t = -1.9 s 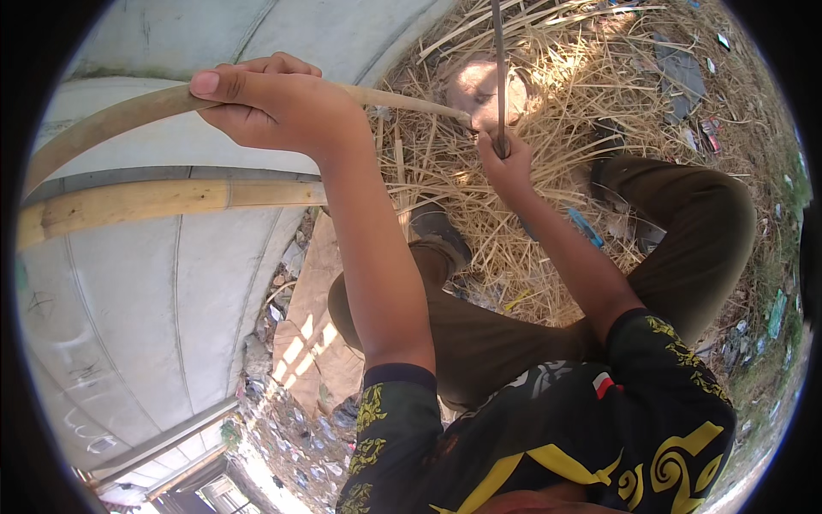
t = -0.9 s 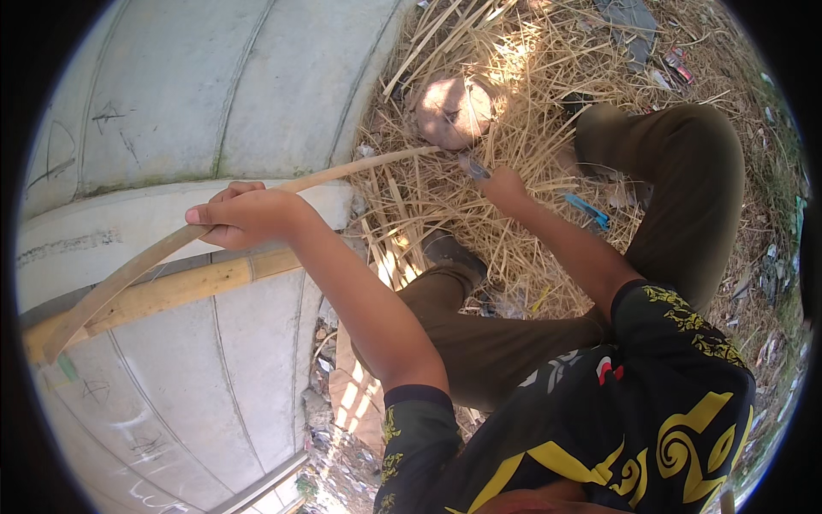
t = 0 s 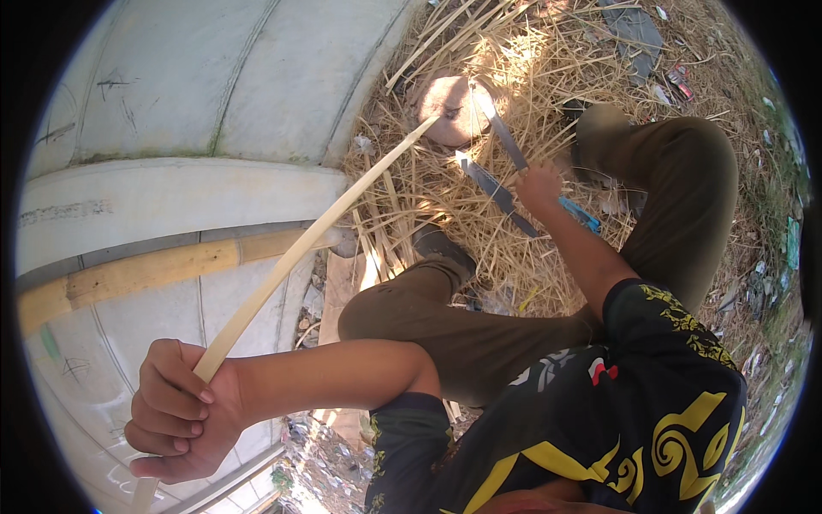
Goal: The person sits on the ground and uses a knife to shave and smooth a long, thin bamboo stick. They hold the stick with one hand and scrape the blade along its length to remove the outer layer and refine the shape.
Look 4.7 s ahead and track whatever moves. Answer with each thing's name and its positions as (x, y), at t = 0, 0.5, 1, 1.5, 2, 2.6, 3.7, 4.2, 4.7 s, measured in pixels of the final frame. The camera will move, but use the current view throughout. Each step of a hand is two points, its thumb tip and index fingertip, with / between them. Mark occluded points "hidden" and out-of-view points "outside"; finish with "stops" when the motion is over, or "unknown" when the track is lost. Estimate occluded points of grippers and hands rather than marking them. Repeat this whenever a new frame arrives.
long thin bamboo stick: (293, 254) (280, 290) (254, 283) (268, 261) (275, 267) (253, 285) (332, 169) (348, 169) (335, 144)
blue utility cutter: (581, 215) (581, 215) (581, 215) (581, 215) (556, 210) (534, 137) (425, 228) (411, 219) (412, 215)
left hand: (139, 467)/(179, 439) (171, 470)/(186, 458) (152, 408)/(142, 389) (159, 371)/(159, 364) (170, 387)/(171, 380) (168, 364)/(169, 352) unknown
right hand: (520, 179)/(533, 168) (545, 181)/(563, 172) (545, 188)/(565, 179) (563, 222)/(577, 211) (563, 224)/(570, 213) (553, 123)/(567, 113) (459, 218)/(476, 199) (453, 207)/(465, 192) (443, 193)/(461, 186)

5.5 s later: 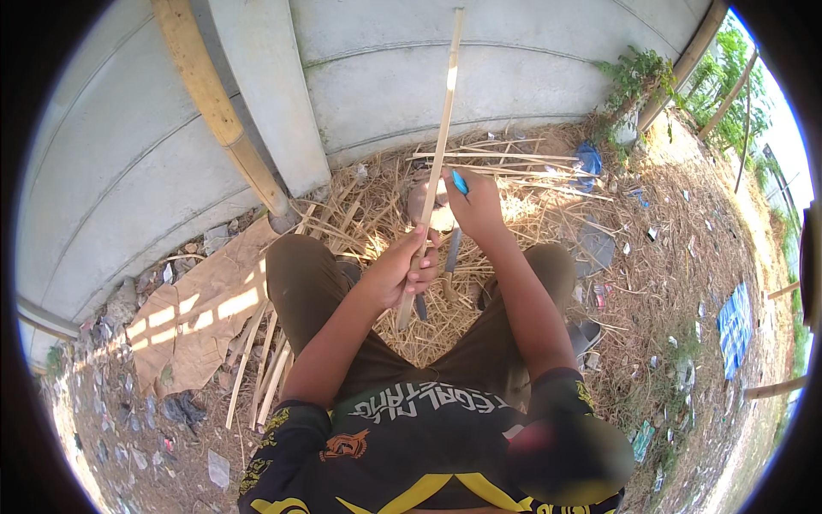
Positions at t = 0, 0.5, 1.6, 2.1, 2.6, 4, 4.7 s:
long thin bamboo stick: (438, 161) (438, 166) (437, 157) (459, 152) (506, 175) (484, 217) (434, 202)
blue utility cutter: (460, 182) (448, 190) (442, 205) (467, 177) (527, 152) (558, 137) (463, 219)
left hand: (421, 225)/(433, 245) (432, 226)/(435, 243) (426, 222)/(427, 243) (436, 240)/(435, 267) (451, 289)/(445, 319) (383, 369)/(375, 393) (398, 265)/(395, 286)
right hand: (446, 177)/(454, 193) (445, 195)/(451, 196) (435, 202)/(440, 198) (454, 171)/(464, 174) (507, 136)/(514, 147) (512, 126)/(517, 136) (456, 235)/(463, 245)

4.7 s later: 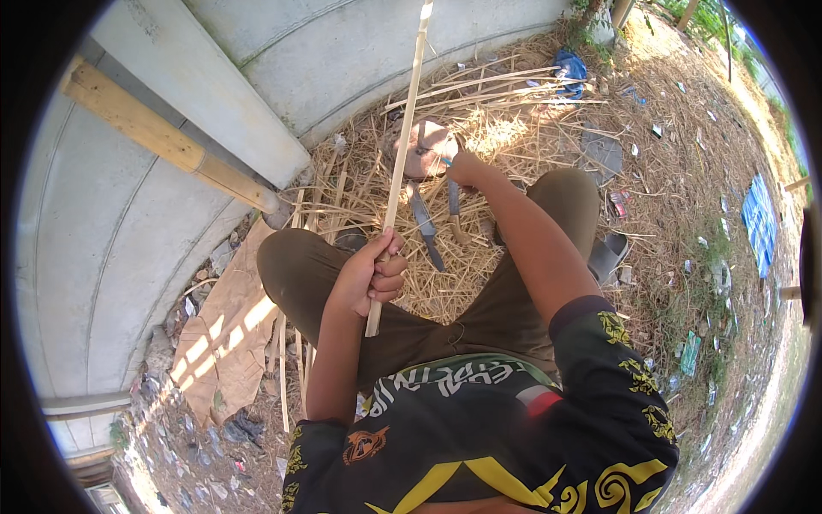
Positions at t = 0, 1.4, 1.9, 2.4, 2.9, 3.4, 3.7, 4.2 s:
long thin bamboo stick: (402, 154) (288, 197) (303, 194) (348, 163) (450, 198) (496, 215) (477, 220) (464, 233)
blue utility cutter: (448, 161) hidden hidden hidden (474, 270) stops
large black kitchen knife: (425, 226) (425, 226) (425, 226) (422, 205) (549, 122) (665, 201) (598, 237) (630, 230)
left hand: (386, 232)/(388, 255) (336, 377)/(334, 375) (314, 367)/(321, 370) (317, 356)/(315, 368) (321, 341)/(309, 356) (322, 328)/(300, 344) (300, 335)/(282, 350) (292, 338)/(277, 351)
right hand: (447, 178)/(457, 187) (454, 271)/(458, 267) (453, 266)/(457, 263) (422, 243)/(428, 245) (563, 151)/(576, 166) (644, 234)/(634, 253) (571, 289)/(568, 307) (578, 296)/(566, 300)

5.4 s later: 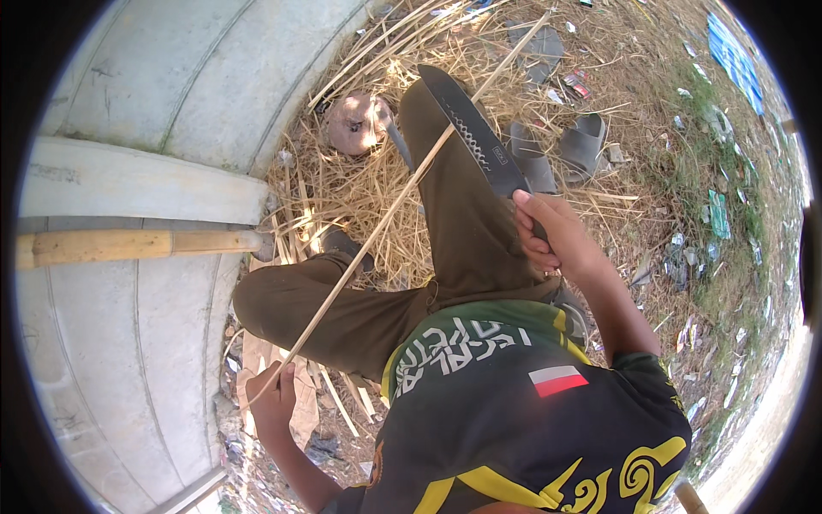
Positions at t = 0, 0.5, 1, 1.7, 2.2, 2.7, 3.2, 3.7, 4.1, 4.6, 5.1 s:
long thin bamboo stick: (411, 184) (415, 182) (417, 180) (413, 186) (414, 200) (442, 200) (438, 193) (431, 182) (432, 168) (426, 159) (419, 155)
large black kitchen knife: (475, 135) (473, 142) (475, 140) (473, 214) (440, 231) (455, 124) (429, 167) (466, 116) (452, 98) (459, 85) (467, 75)
left hand: (289, 365)/(280, 383) (292, 362)/(284, 378) (294, 359)/(286, 371) (304, 368)/(296, 392) (311, 374)/(302, 393) (339, 376)/(328, 395) (323, 374)/(314, 392) (327, 357)/(317, 378) (328, 351)/(319, 371) (315, 343)/(306, 362) (309, 342)/(301, 359)
right hand: (524, 198)/(529, 226) (511, 204)/(524, 229) (507, 210)/(519, 228) (536, 255)/(560, 247) (510, 264)/(535, 254) (505, 189)/(534, 191) (492, 222)/(520, 220) (502, 174)/(530, 180) (503, 148)/(533, 146) (502, 133)/(528, 124) (512, 119)/(539, 115)

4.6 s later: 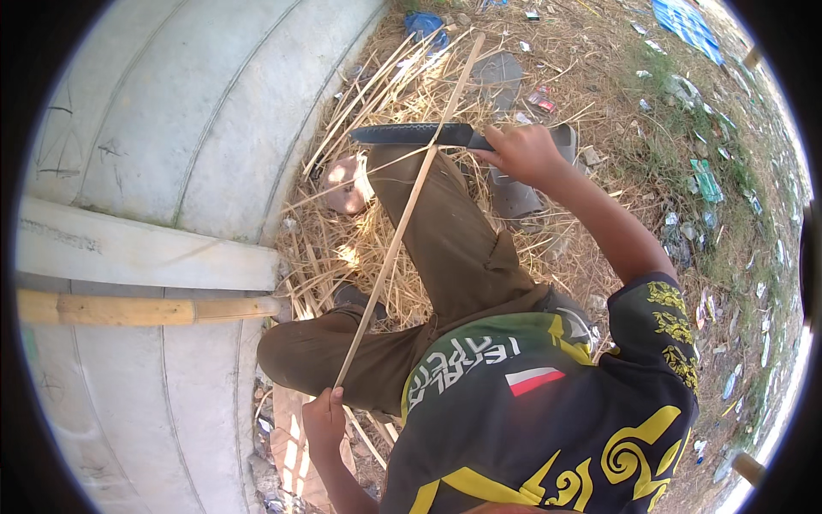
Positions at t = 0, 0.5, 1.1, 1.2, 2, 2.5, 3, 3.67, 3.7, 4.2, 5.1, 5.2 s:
long thin bamboo stick: (410, 206) (403, 203) (421, 195) (422, 191) (343, 212) (314, 214) (286, 243) (284, 247) (284, 247) (277, 247) (331, 181) (321, 180)
blue utility cutter: (419, 257) (419, 257) (419, 257) (419, 257) (419, 257) (419, 257) (419, 257) (419, 257) (419, 257) (395, 251) (268, 223) (284, 215)
large black kitchen knife: (421, 134) (428, 121) (457, 69) (455, 69) (541, 58) (502, 164) (485, 153) hidden hidden hidden hidden hidden
left hand: (336, 385)/(330, 405) (330, 385)/(325, 402) (341, 374)/(336, 392) (343, 369)/(338, 388) (329, 407)/(334, 425) (314, 366)/(325, 382) (332, 369)/(339, 389) (333, 359)/(339, 381) (333, 358)/(339, 380) (335, 371)/(341, 379) (360, 275)/(378, 286) (352, 278)/(373, 288)
right hand: (466, 167)/(489, 152) (473, 152)/(498, 141) (490, 93)/(514, 93) (481, 88)/(503, 99) (543, 78)/(547, 101) (511, 184)/(523, 183) (475, 152)/(488, 146) (405, 219)/(407, 212) (419, 231)/(419, 218) (435, 254)/(435, 249) (300, 139)/(312, 163) (302, 148)/(321, 167)

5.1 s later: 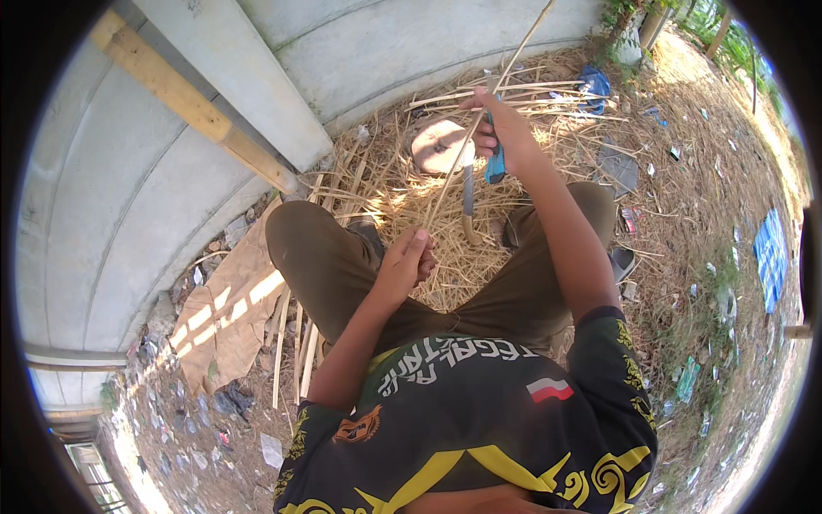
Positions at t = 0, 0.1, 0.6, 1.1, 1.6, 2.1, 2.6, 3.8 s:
long thin bamboo stick: (466, 141) (456, 132) (407, 129) (431, 140) (416, 171) (390, 142) (432, 162) (392, 167)
blue utility cutter: (495, 157) (494, 158) (403, 190) (451, 130) (456, 136) (399, 195) (483, 116) (401, 176)
left hand: (422, 233)/(426, 253) (410, 228)/(418, 250) (420, 241)/(405, 252) (406, 263)/(395, 263) (386, 335)/(370, 343) (385, 296)/(371, 305) (392, 333)/(378, 338) (376, 346)/(362, 351)
right hand: (479, 89)/(464, 114) (468, 95)/(464, 122) (426, 186)/(429, 185) (463, 138)/(463, 139) (462, 142)/(464, 145) (411, 179)/(413, 179) (480, 123)/(480, 122) (416, 173)/(423, 173)

